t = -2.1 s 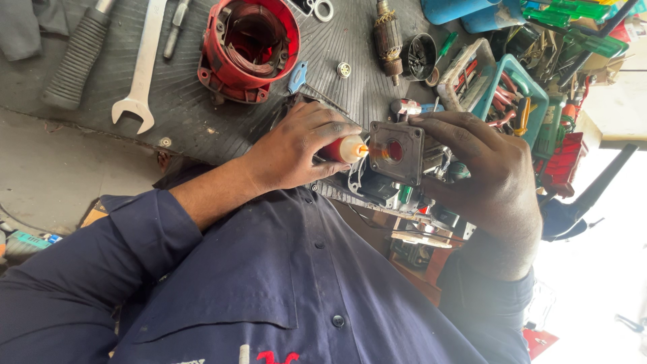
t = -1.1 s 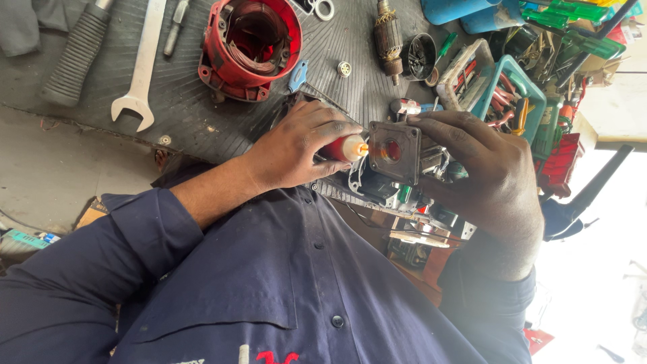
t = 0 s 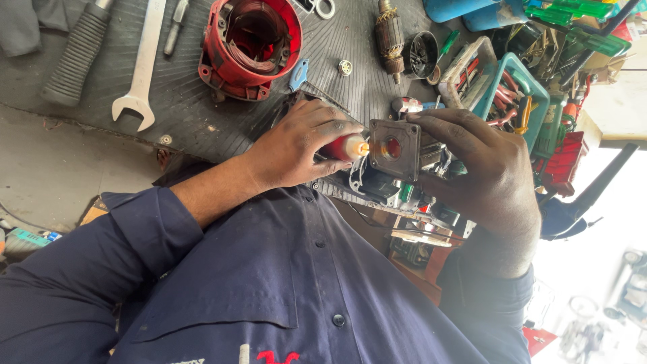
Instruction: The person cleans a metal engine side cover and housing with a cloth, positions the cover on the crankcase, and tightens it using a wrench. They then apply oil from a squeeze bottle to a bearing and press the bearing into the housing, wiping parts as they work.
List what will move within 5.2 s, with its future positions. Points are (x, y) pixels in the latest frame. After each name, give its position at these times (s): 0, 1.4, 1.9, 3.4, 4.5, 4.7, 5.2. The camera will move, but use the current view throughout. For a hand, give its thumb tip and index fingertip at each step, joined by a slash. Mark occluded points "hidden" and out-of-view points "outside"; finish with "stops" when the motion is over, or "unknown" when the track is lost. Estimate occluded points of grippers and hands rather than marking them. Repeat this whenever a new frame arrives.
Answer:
squeeze bottle of reddish oil: (346, 148) (346, 147) (345, 148) (340, 152) (316, 134) (303, 133) (271, 139)
square metal cover with center hole: (394, 150) (395, 151) (394, 152) (388, 160) (414, 135) (389, 132) (332, 141)
left hand: (348, 173)/(360, 130) (347, 172)/(360, 130) (347, 172)/(360, 130) (339, 173)/(354, 133) (324, 161)/(324, 108) (309, 159)/(307, 108) (277, 162)/(275, 114)
right hand: (415, 178)/(417, 118) (418, 179)/(418, 120) (419, 183)/(418, 121) (390, 178)/(415, 134) (398, 167)/(439, 110) (372, 159)/(409, 109) (326, 165)/(354, 119)

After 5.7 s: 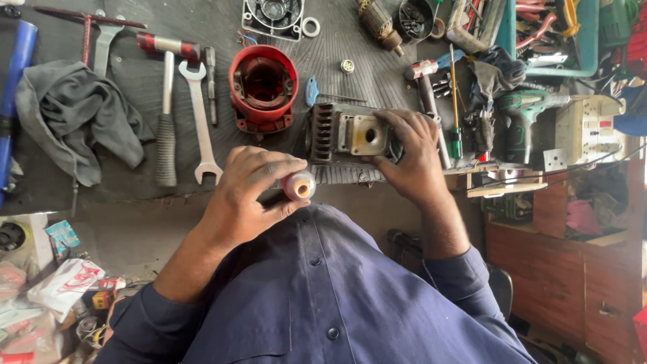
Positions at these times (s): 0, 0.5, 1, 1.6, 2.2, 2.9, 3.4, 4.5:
squeeze bottle of reddish oil: (298, 185) (269, 204) (261, 205) (299, 200) (317, 166) (297, 168) (306, 180) (324, 181)
small dark bottle cap: (258, 138) (258, 138) (258, 138) (258, 138) (241, 143) (284, 161) hidden (306, 168)
left hand: (306, 206)/(301, 163) (273, 227)/(272, 186) (267, 224)/(261, 184) (261, 147)/(238, 131) (235, 148)/(230, 138) (281, 175)/(278, 151) (269, 204)/(294, 196) (326, 192)/(334, 168)
right hand: (368, 161)/(379, 113) (365, 163)/(372, 114) (271, 227)/(276, 196) (285, 211)/(305, 185) (301, 182)/(325, 153) (282, 185)/(301, 149) (282, 187)/(299, 153) (315, 204)/(324, 160)

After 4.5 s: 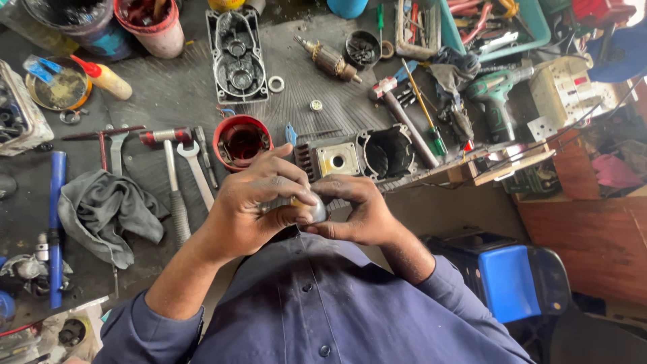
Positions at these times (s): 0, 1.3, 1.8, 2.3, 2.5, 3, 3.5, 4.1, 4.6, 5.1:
cream squeeze bottle with red nozzle: (108, 80) (108, 80) (108, 80) (108, 80) (116, 83) (241, 191) (291, 221) (260, 242) (260, 255) (237, 207)
grey cloth: (109, 214) (109, 214) (109, 214) (109, 214) (109, 214) (109, 214) (124, 203) (238, 215) (167, 215) (235, 221)
right hand: (310, 231)/(307, 192) (442, 138)/(453, 122) (430, 131)/(439, 115) (406, 119)/(414, 112) (377, 135)/(384, 128) (257, 226)/(259, 184) (261, 245)/(267, 215) (225, 272)/(225, 246) (235, 291)/(228, 252) (229, 264)/(236, 210)

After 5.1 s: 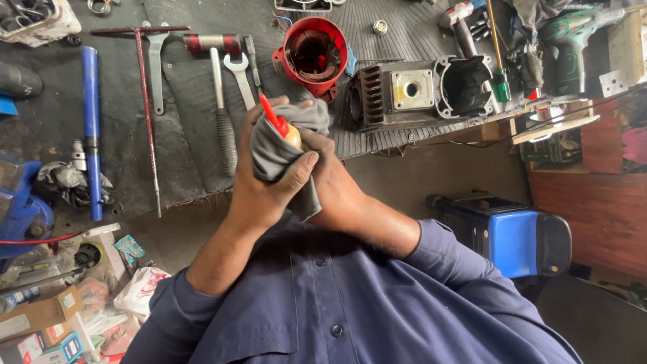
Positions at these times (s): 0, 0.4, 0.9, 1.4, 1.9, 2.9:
cream squeeze bottle with red nozzle: (286, 133) (296, 151) (308, 184) (364, 183) (450, 172) (430, 105)
grey cloth: (283, 150) (271, 158) (143, 118) stops
left hand: (308, 160)/(270, 102) (284, 157)/(262, 124) (278, 180)/(274, 130) (386, 178)/(398, 176) (475, 158)/(507, 158) (447, 115)/(439, 71)
right hand: (287, 190)/(308, 129) (288, 199)/(287, 134) (303, 216)/(294, 166) (356, 216)/(343, 193) (435, 206)/(411, 188) (410, 137)/(414, 92)

